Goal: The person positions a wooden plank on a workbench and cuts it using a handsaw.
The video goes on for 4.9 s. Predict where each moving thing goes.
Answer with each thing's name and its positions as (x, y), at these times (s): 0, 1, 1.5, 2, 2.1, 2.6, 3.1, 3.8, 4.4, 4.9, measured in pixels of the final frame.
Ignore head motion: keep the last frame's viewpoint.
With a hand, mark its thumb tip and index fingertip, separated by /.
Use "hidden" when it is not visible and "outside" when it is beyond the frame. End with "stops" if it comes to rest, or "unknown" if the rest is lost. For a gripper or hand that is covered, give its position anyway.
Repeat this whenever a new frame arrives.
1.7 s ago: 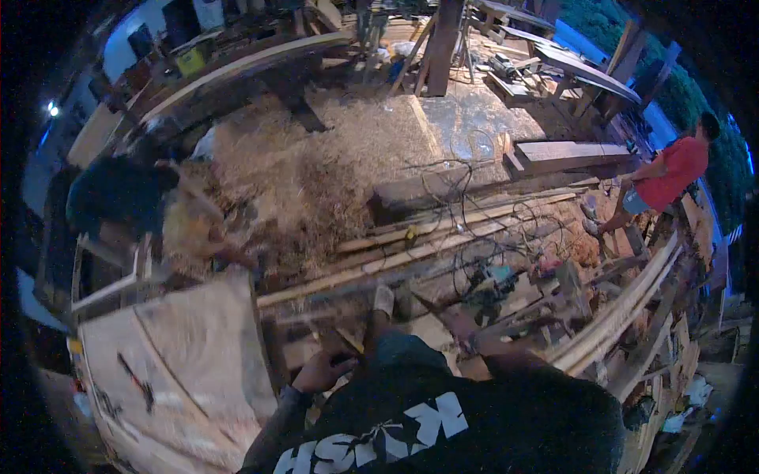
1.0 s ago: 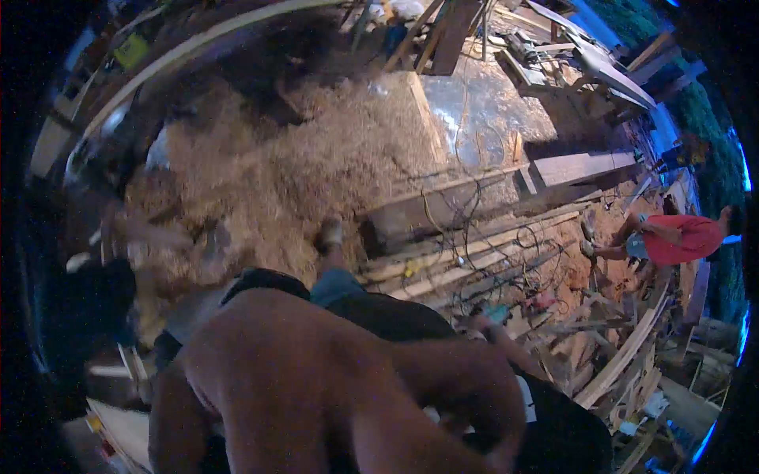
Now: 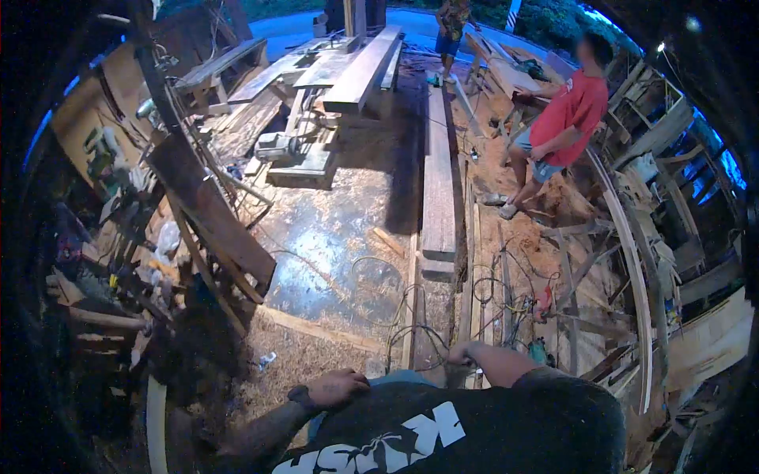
handsaw: (448, 361) (420, 197) (438, 114) (417, 56) (411, 51) (373, 51) (357, 55) (351, 61) (353, 56) (359, 58)
left hand: (357, 394)/(364, 387) (367, 128)/(368, 128) (355, 85)/(352, 82) (337, 75)/(334, 80) (337, 79)/(333, 85) (340, 73)/(337, 78) (339, 73)/(337, 76) (359, 49)/(357, 53) (369, 43)/(368, 43) (370, 40)/(369, 40)
right hand: (448, 365)/(450, 364) (426, 189)/(428, 195) (440, 109)/(441, 113) (429, 59)/(430, 63) (424, 55)/(425, 58) (388, 45)/(389, 47) (378, 42)/(381, 45) (376, 44)/(372, 45) (384, 43)/(379, 42) (391, 40)/(388, 40)

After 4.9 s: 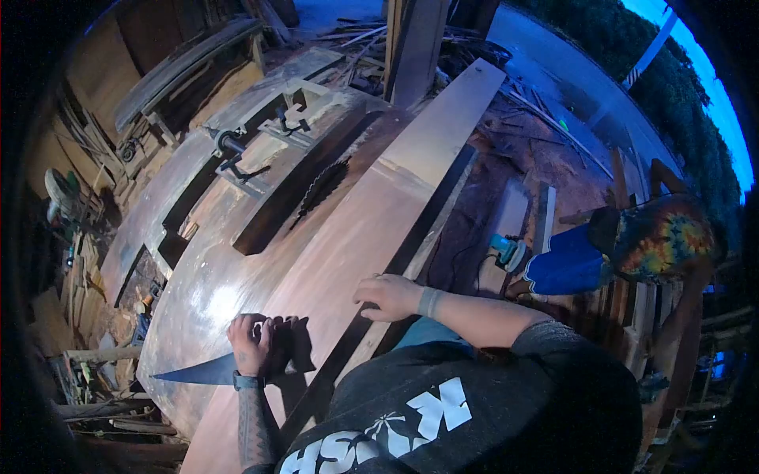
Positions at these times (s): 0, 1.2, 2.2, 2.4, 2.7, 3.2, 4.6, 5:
left hand: (268, 322)/(262, 322) (357, 223)/(337, 217) (377, 198)/(357, 199) (371, 198)/(352, 207) (370, 200)/(350, 208) (369, 204)/(347, 214) stops
right hand: (366, 315)/(358, 301) (425, 143)/(430, 121) (432, 96)/(427, 90) (431, 101)/(429, 100) (432, 98)/(433, 98) (431, 106)/(429, 105) (422, 104)/(428, 105) (421, 101)/(428, 102)

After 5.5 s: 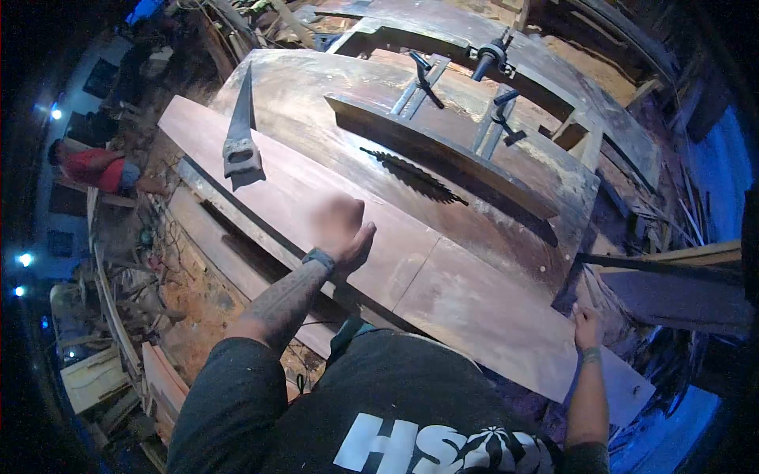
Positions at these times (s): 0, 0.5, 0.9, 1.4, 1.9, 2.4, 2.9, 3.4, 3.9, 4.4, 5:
left hand: (368, 226)/(356, 202) (333, 214)/(320, 186) (256, 152)/(250, 138) (341, 201)/(344, 198) (422, 334)/(422, 331) (520, 427)/(525, 425) (544, 469)/(547, 462) (603, 447)/(604, 443) (631, 432)/(632, 427) (638, 445)/(638, 441) (662, 432)/(659, 430)
right hand: (574, 306)/(576, 315) (553, 322)/(562, 319) (440, 352)/(447, 351) (378, 361)/(377, 345) (400, 418)/(397, 392) (455, 439)/(459, 430) outside/(489, 471) outside outside/(559, 473) (616, 442)/(615, 436) (648, 415)/(647, 409)

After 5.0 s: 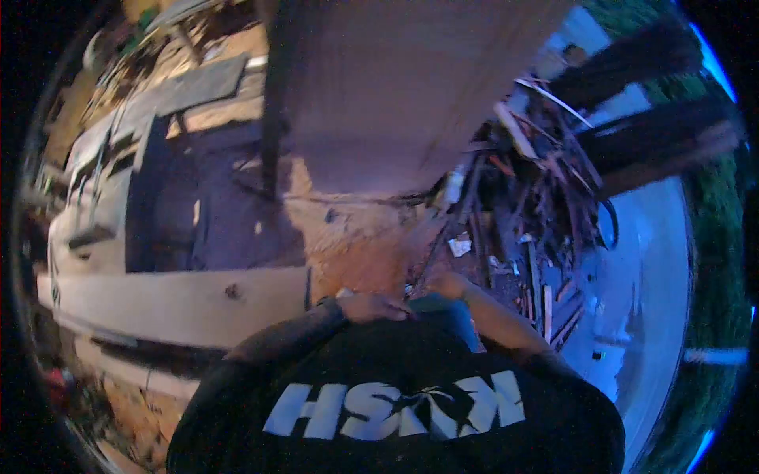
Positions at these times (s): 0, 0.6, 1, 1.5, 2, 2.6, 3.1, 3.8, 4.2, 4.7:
left hand: (404, 320)/(413, 315) (461, 242)/(460, 243) (482, 235)/(476, 235) (443, 193)/(433, 190) (413, 218)/(405, 218) (471, 198)/(462, 197) (459, 204)/(451, 202) (451, 262)/(445, 259) (457, 332)/(451, 327) (467, 375)/(461, 377)
right hand: (422, 294)/(424, 286) (473, 257)/(468, 256) (534, 252)/(532, 253) (500, 243)/(495, 243) (484, 237)/(482, 241) (521, 244)/(519, 250) (526, 236)/(521, 239) (543, 243)/(538, 243) (509, 235)/(505, 232) (491, 246)/(484, 244)

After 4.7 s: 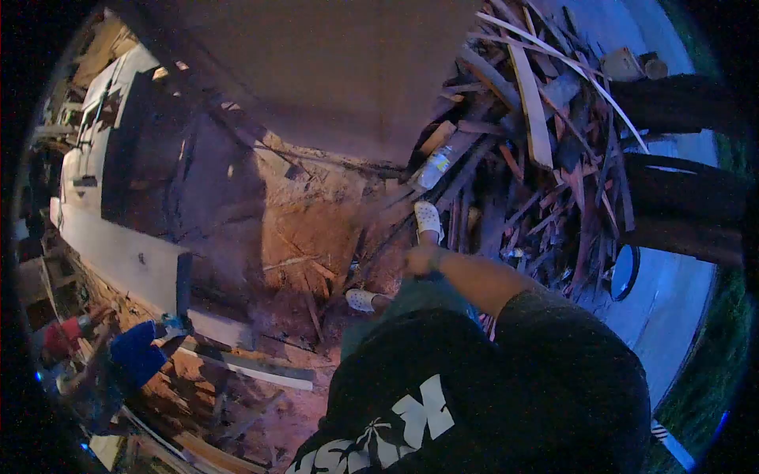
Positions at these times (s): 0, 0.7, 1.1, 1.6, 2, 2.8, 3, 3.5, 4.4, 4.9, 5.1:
orange-brown wooden wedge block: hidden hidden hidden hidden hidden (450, 171) (459, 195) (344, 191) (231, 152) (155, 167) (122, 177)
left hand: (337, 390)/(335, 387) (407, 311)/(396, 310) (435, 315)/(425, 316) (441, 316)/(431, 319) (436, 322)/(427, 325) (417, 327)/(406, 331) (395, 334)/(386, 335) (313, 341)/(309, 330) (192, 307)/(189, 282) (193, 304)/(189, 288) (193, 307)/(190, 293)
right hand: (405, 273)/(404, 265) (475, 157)/(479, 152) (428, 139)/(431, 129) (424, 142)/(426, 130) (419, 143)/(420, 129) (450, 168)/(449, 146) (462, 189)/(460, 164) (356, 192)/(352, 160) (230, 146)/(229, 131) (151, 162)/(145, 152) (120, 170)/(114, 157)

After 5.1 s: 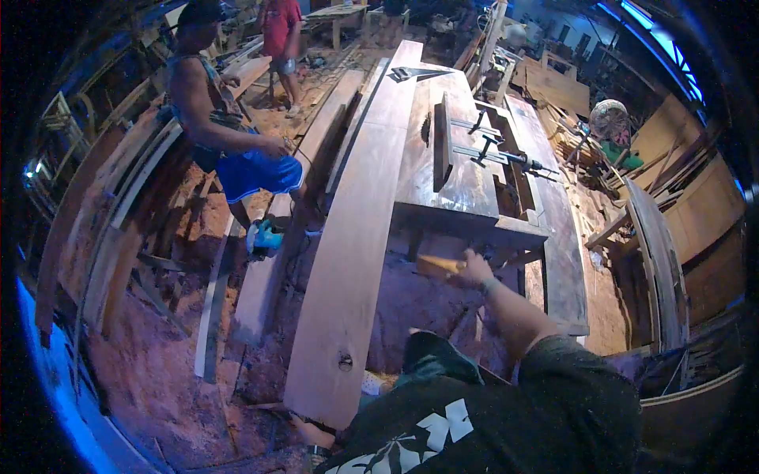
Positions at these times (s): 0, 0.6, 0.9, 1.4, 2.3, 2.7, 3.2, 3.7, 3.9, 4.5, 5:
long wide pinkish wooden plank: (368, 175) (368, 175) (368, 175) (368, 175) (368, 175) (368, 175) (368, 175) (373, 163) stops
orange-brown wooden wedge block: (440, 267) (425, 169) (424, 176) (430, 176) (430, 176) (430, 176) (430, 176) (430, 176) (430, 176) (430, 176) (420, 168)
left hand: (292, 408)/(305, 397) (237, 336)/(247, 331) (292, 250)/(296, 261) (310, 244)/(302, 264) (314, 234)/(309, 252) (316, 235)/(313, 244) (315, 242)/(310, 250) (324, 234)/(321, 243) (327, 233)/(326, 236) (320, 227)/(327, 237) (316, 251)/(324, 262)
right hand: (451, 273)/(467, 252) (439, 173)/(442, 164) (436, 191)/(440, 177) (456, 64)/(456, 63) (511, 48)/(513, 35) (410, 63)/(405, 54) (358, 109)/(350, 107) (404, 209)/(406, 223) (393, 193)/(392, 214) (381, 207)/(373, 211) (424, 189)/(420, 176)

